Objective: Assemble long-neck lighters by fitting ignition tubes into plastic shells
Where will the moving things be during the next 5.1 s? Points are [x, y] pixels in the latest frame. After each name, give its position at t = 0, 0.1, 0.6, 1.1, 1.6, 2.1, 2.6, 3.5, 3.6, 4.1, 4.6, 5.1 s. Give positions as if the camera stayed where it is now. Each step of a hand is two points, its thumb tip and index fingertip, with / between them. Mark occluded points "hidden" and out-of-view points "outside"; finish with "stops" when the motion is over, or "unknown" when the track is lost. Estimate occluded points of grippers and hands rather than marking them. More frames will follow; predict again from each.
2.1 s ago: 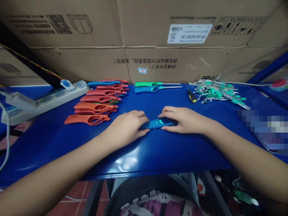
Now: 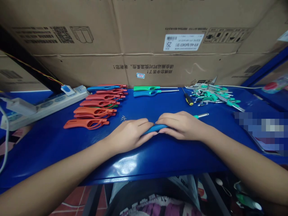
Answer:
blue long-neck lighter: [159, 127] [159, 127] [160, 119] [158, 116] [158, 116] [157, 116] [156, 119] [160, 120] [161, 121] [163, 124] [159, 126] [168, 128]
black and yellow screwdriver: [188, 99] [188, 99] [188, 99] [188, 99] [188, 99] [188, 99] [188, 99] [188, 97] [188, 97] [165, 91] [134, 108] [169, 94]
left hand: [155, 134]/[155, 129] [155, 135]/[154, 130] [151, 125]/[149, 123] [149, 123]/[148, 118] [148, 123]/[149, 116] [151, 120]/[144, 130] [152, 124]/[148, 128] [145, 125]/[147, 118] [146, 126]/[149, 119] [148, 131]/[152, 123] [150, 134]/[154, 125] [156, 136]/[161, 127]
right hand: [161, 130]/[156, 125] [161, 130]/[157, 128] [168, 120]/[165, 121] [167, 120]/[165, 113] [167, 116]/[164, 114] [167, 116]/[163, 115] [165, 120]/[161, 118] [174, 106]/[178, 103] [181, 101]/[187, 94] [167, 83]/[166, 88] [137, 99]/[142, 104] [179, 76]/[171, 90]

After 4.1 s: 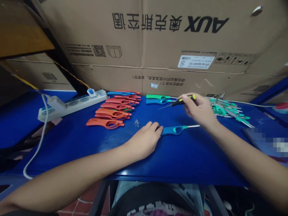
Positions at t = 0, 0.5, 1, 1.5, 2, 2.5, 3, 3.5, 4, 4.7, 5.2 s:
blue long-neck lighter: [175, 130] [171, 132] [179, 135] [182, 133] [182, 133] [182, 133] [176, 134] [178, 134] [176, 134] [171, 135] [170, 135]
black and yellow screwdriver: [180, 102] [153, 113] [182, 104] [186, 109] [187, 109] [186, 115] [192, 115] [191, 112] [192, 113] [188, 116] [189, 118]
small metal screw: hidden hidden [157, 115] [161, 125] [162, 125] [164, 132] [165, 132] stops
left hand: [160, 136]/[163, 129] [162, 139]/[164, 131] [167, 142]/[171, 133] [166, 127]/[165, 121] [165, 127]/[165, 127] [165, 135]/[164, 135] [165, 135]/[164, 136] [165, 136]/[166, 131] [165, 135]/[167, 136] [165, 140]/[169, 132] [165, 140]/[166, 133]
right hand: [182, 95]/[179, 99] [155, 106]/[157, 111] [193, 90]/[184, 101] [194, 94]/[188, 107] [195, 93]/[189, 107] [188, 100]/[185, 109] [175, 124]/[184, 104] [177, 118]/[187, 97] [176, 120]/[186, 99] [174, 124]/[176, 104] [173, 126]/[177, 107]

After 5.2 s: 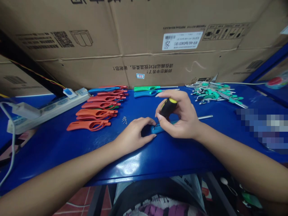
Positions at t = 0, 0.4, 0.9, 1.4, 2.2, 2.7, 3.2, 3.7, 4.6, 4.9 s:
blue long-neck lighter: [160, 129] [160, 129] [162, 129] [166, 127] [166, 127] stops
black and yellow screwdriver: [166, 109] [165, 109] [160, 108] [158, 106] [159, 108] [163, 109] [161, 108] [164, 110] [162, 108] [160, 108]
right hand: [159, 119]/[158, 97] [159, 119]/[156, 96] [152, 120]/[151, 91] [159, 109]/[150, 89] [158, 114]/[153, 93] [161, 110]/[155, 92] [161, 113]/[152, 95] [163, 110]/[156, 96] [160, 112]/[153, 97] [162, 105]/[155, 92]

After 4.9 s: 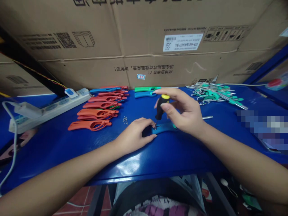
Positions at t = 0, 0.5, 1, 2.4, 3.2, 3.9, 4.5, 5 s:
black and yellow screwdriver: [161, 108] [162, 109] [162, 109] [163, 108] [163, 107] [159, 111] [163, 112] [160, 114]
right hand: [163, 106]/[156, 93] [161, 111]/[152, 97] [160, 112]/[153, 97] [163, 107]/[156, 98] [167, 100]/[157, 92] [163, 110]/[151, 98] [156, 119]/[152, 102] [161, 117]/[147, 102]

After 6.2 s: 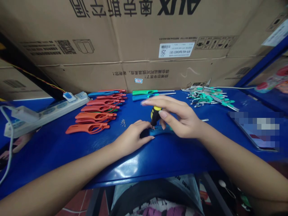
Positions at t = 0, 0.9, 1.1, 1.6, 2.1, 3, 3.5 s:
blue long-neck lighter: [165, 130] [164, 131] [163, 131] [163, 131] [161, 135] [152, 102] [151, 101]
black and yellow screwdriver: [155, 116] [155, 115] [156, 115] [155, 114] hidden [214, 85] [198, 97]
left hand: [154, 137]/[155, 131] [155, 138]/[155, 131] [155, 138]/[155, 132] [156, 140]/[155, 133] [158, 143]/[159, 134] [137, 108]/[140, 103] [139, 105]/[139, 102]
right hand: [161, 116]/[144, 107] [155, 116]/[148, 109] [154, 117]/[148, 108] [157, 114]/[146, 103] [155, 119]/[143, 108] [190, 88]/[188, 88] [190, 104]/[187, 101]

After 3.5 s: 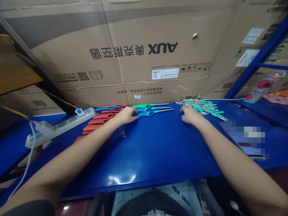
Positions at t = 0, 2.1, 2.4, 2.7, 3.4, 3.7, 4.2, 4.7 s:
black and yellow screwdriver: [182, 110] [176, 112] stops
blue plastic lighter shell: [108, 109] hidden [99, 110] [98, 110] [109, 108] [113, 103] [129, 119] [151, 141]
right hand: [183, 116]/[181, 112] [180, 114]/[176, 113] [179, 112]/[177, 112] [177, 111]/[176, 112] [173, 112]/[172, 113] [169, 112]/[167, 113] [167, 145]/[163, 135] [164, 147]/[164, 143]

